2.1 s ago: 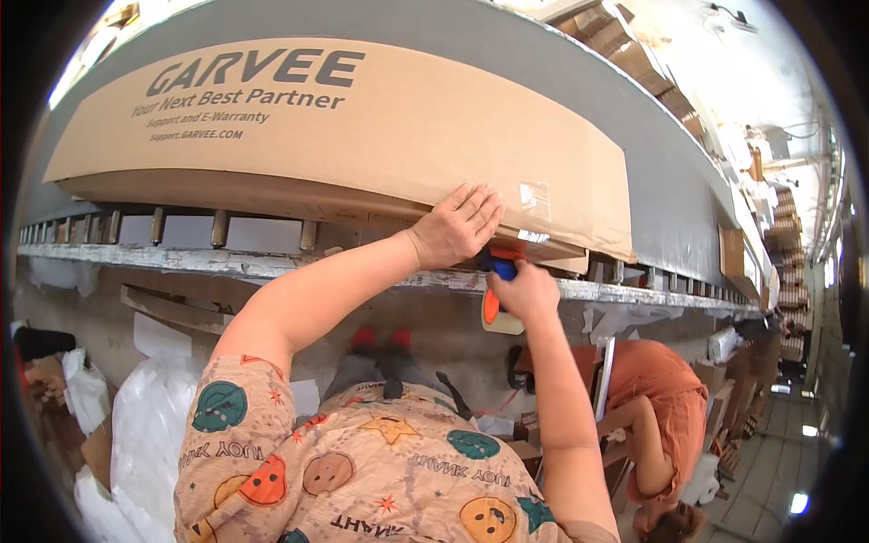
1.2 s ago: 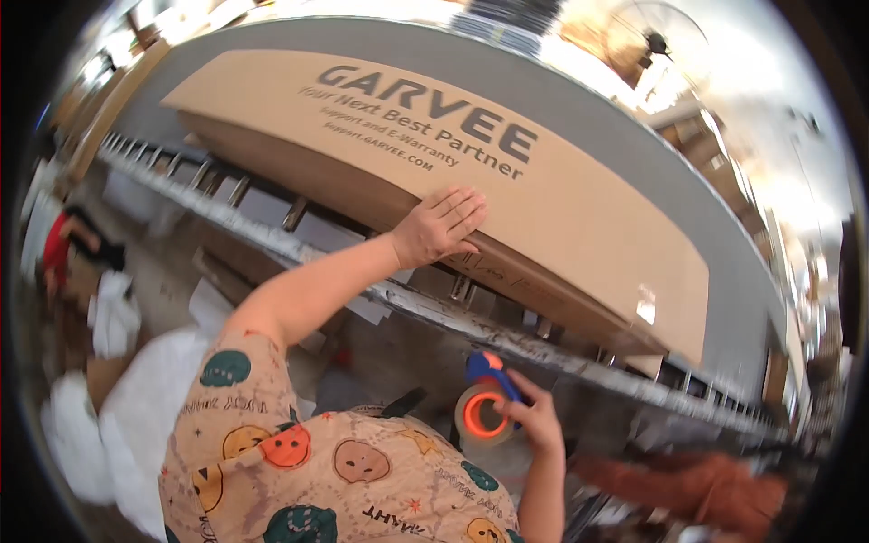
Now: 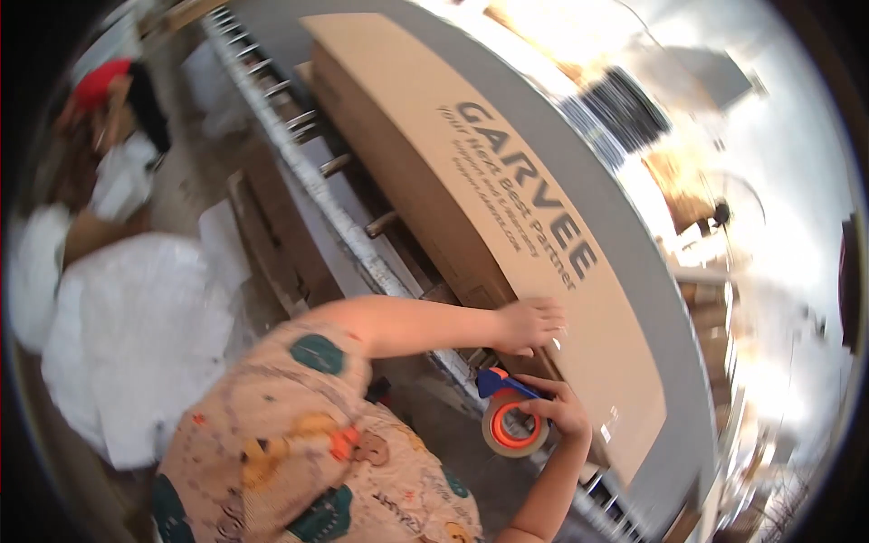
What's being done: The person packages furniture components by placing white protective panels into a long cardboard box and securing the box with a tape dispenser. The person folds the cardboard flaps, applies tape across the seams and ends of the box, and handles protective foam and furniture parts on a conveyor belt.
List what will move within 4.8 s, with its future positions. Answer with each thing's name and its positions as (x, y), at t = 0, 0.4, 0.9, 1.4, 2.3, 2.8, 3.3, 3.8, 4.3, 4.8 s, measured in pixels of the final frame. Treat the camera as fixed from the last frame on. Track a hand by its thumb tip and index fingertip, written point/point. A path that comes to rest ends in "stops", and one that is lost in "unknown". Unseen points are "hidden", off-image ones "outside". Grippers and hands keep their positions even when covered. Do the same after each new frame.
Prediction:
long GARVEE cardboard box: (509, 231) (478, 207) (453, 163) (447, 158) (424, 110) (415, 112) (399, 103) (417, 105) (372, 70) (342, 38)
blue and orange tape dispenser: (513, 414) (559, 243) (544, 238) (544, 238) (544, 238) (476, 241) (427, 87) (350, 181) (282, 153) (334, 5)
left hand: (530, 353)/(560, 334) (435, 225)/(436, 190) (439, 219)/(438, 197) (390, 161)/(419, 122) (376, 162)/(399, 137) (377, 164)/(403, 139) (371, 150)/(394, 139) (371, 145)/(398, 138) (315, 90)/(338, 64) (299, 65)/(312, 57)
right hand: (523, 405)/(516, 381) (584, 236)/(568, 227) (454, 238)/(462, 197) (456, 229)/(461, 193) (518, 197)/(552, 190) (467, 259)/(474, 265) (421, 89)/(452, 110) (350, 174)/(379, 193) (291, 149)/(320, 166) (329, 10)/(347, 19)

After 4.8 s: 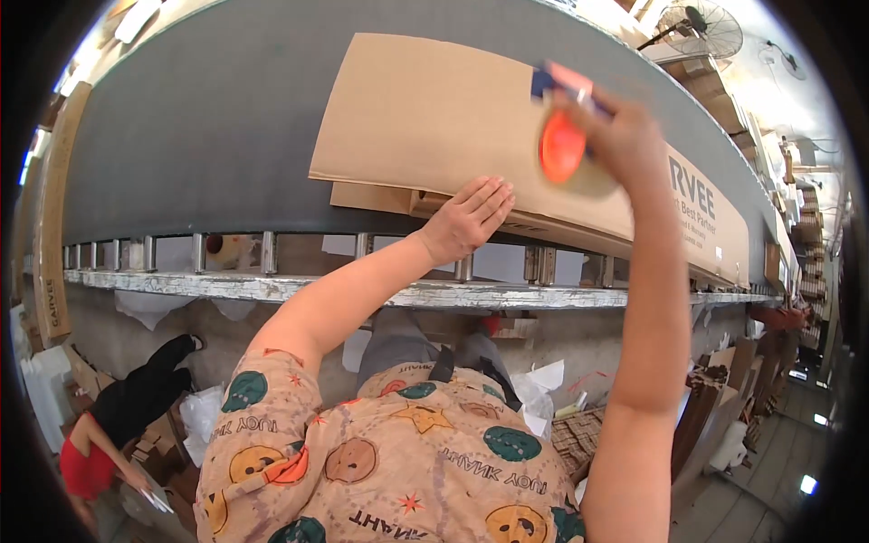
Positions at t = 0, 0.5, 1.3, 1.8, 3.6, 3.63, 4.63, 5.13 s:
long GARVEE cardboard box: (597, 176) (570, 156) (643, 231) (583, 190) (669, 213) (665, 208) (679, 224) (702, 243)
blue and orange tape dispenser: (570, 129) (496, 277) (649, 312) (579, 282) (737, 302) (744, 306) (732, 246) (732, 246)
left hand: (492, 219)/(510, 198) (500, 225)/(513, 201) (595, 273)/(611, 273) (409, 187)/(397, 183) (717, 277)/(724, 265) (717, 277)/(724, 266) (656, 236)/(641, 248) (704, 256)/(709, 243)
right hand: (550, 134)/(574, 133) (485, 262)/(508, 248) (635, 315)/(642, 284) (580, 289)/(568, 248) (730, 297)/(733, 288) (736, 295)/(740, 291) (714, 191)/(706, 179) (715, 221)/(715, 208)

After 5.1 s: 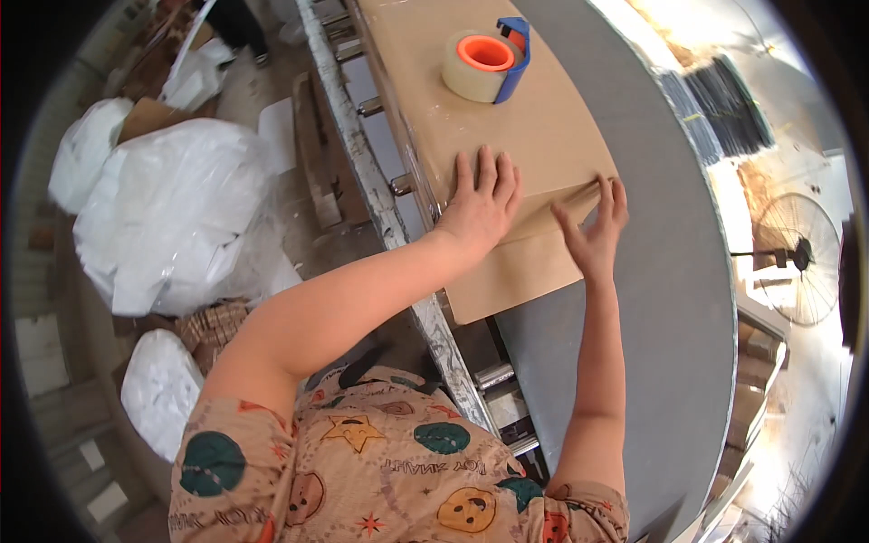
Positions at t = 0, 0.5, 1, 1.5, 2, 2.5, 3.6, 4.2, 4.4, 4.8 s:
long GARVEE cardboard box: (482, 115) (484, 119) (496, 89) (444, 19) (450, 40) (449, 33) outside (443, 2) (455, 4) outside
blue and orange tape dispenser: (486, 62) (486, 62) (486, 62) (486, 62) (599, 132) (548, 184) (518, 21) (517, 153) (524, 155) (609, 101)
left hand: (495, 214)/(513, 172) (494, 194)/(510, 163) (514, 204)/(511, 149) (510, 186)/(514, 131) (504, 161)/(502, 115) (479, 144)/(475, 106) (485, 126)/(482, 99) (484, 117)/(507, 72) (510, 121)/(538, 75) (493, 108)/(545, 84)
right hand: (575, 196)/(597, 183) (537, 252)/(532, 250) (571, 200)/(544, 195) (492, 43)/(528, 87) (615, 132)/(603, 129) (529, 199)/(538, 166) (490, 21)/(514, 30) (497, 158)/(507, 147) (508, 159)/(518, 152) (622, 107)/(604, 114)

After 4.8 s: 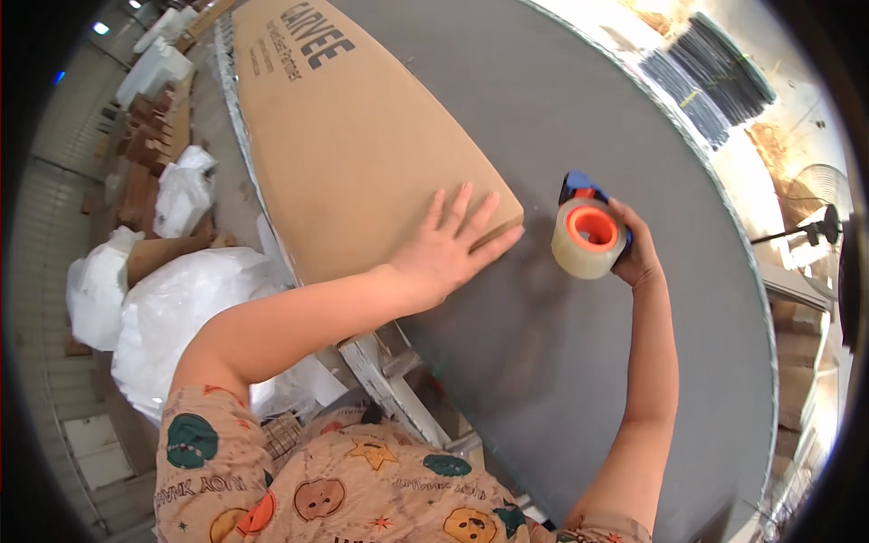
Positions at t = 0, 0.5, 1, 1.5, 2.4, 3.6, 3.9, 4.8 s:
long GARVEE cardboard box: (356, 136) (320, 140) (284, 146) (291, 127) (373, 95) (347, 85) (347, 85) (383, 75)
blue and orange tape dispenser: (591, 228) (541, 253) (361, 339) (285, 290) (518, 232) (487, 259) (488, 256) (436, 145)
left hand: (450, 267)/(502, 221) (427, 258)/(433, 206) (457, 187)/(460, 161) (324, 296)/(372, 282) (423, 167)/(438, 152) (479, 206)/(481, 176) (474, 189)/(474, 185) (387, 181)/(400, 135)
right hand: (611, 198)/(590, 207) (559, 218)/(551, 242) (363, 342)/(391, 316) (275, 287)/(299, 266) (499, 210)/(486, 222) (535, 247)/(497, 236) (529, 246)/(497, 236) (452, 108)/(433, 119)

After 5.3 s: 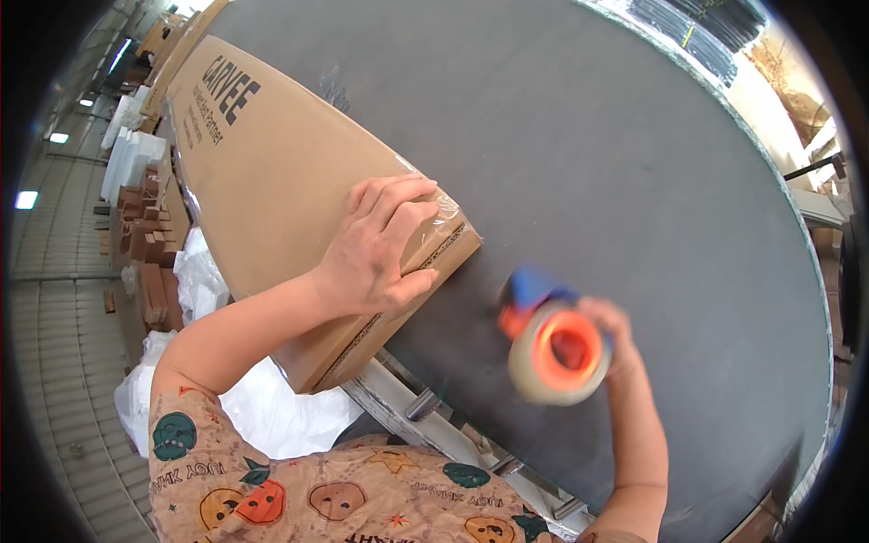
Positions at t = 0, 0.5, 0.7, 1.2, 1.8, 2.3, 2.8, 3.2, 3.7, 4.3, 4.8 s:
long GARVEE cardboard box: (292, 190) (314, 136) (328, 141) (255, 203) (187, 232) (212, 189) (407, 44) (407, 44) (174, 101) (197, 75) (198, 92)
blue and orange tape dispenser: (554, 339) (462, 188) (452, 188) (436, 302) (295, 335) (269, 381) (160, 278) (186, 111) (196, 86) stops
left hand: (423, 270)/(431, 213) (408, 280)/(415, 224) (400, 273)/(401, 219) (393, 234)/(394, 182) (302, 352)/(316, 342) (286, 276)/(301, 270) (237, 248)/(246, 245) (173, 235)/(179, 234) (177, 128)/(176, 113) (186, 78)/(194, 62) (214, 36)/(219, 43)
right hand: (583, 299)/(548, 296) (461, 136)/(456, 156) (436, 153)/(443, 177) (462, 295)/(461, 268) (313, 326)/(328, 311) (269, 370)/(279, 352) (162, 260)/(186, 238) (196, 89)/(210, 83) (204, 69)/(221, 69) (202, 123)/(204, 117) (190, 115)/(193, 138)

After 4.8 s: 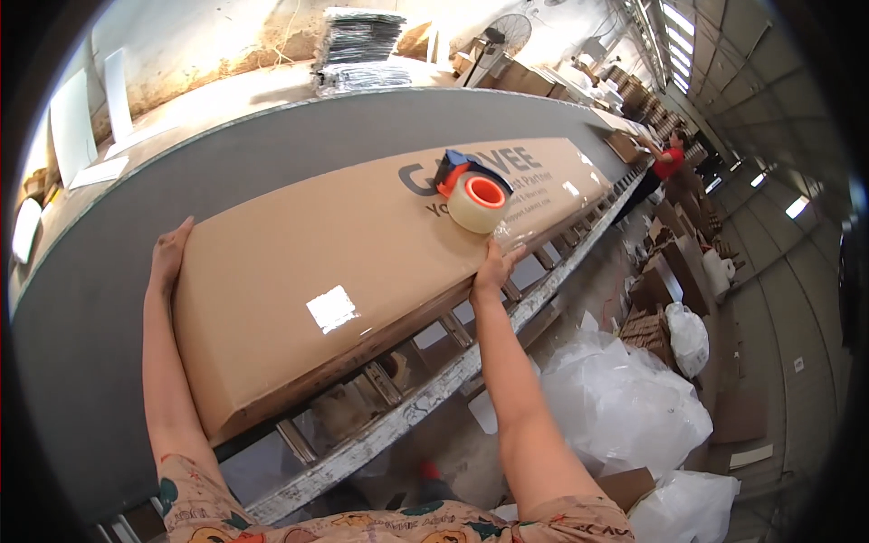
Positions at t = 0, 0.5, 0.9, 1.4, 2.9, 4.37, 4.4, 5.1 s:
long GARVEE cardboard box: (394, 258) (439, 358) (462, 396) (448, 414) (410, 363) (389, 414) (382, 411) (476, 447)
blue and orange tape dispenser: (474, 193) (474, 193) (474, 193) (474, 193) (489, 320) outside outside (543, 535)
left hand: (188, 222)/(193, 248) (301, 438)/(311, 446) (428, 477)/(424, 462) (409, 473)/(441, 465) (399, 523)/(420, 481) (344, 512)/(326, 441) (312, 498)/(286, 432) (402, 524)/(392, 490)
right hand: (491, 236)/(521, 247) (503, 382)/(500, 328) (509, 474)/(506, 440) outside (512, 331)/(513, 322) outside outside/(477, 541) (572, 534)/(558, 525)

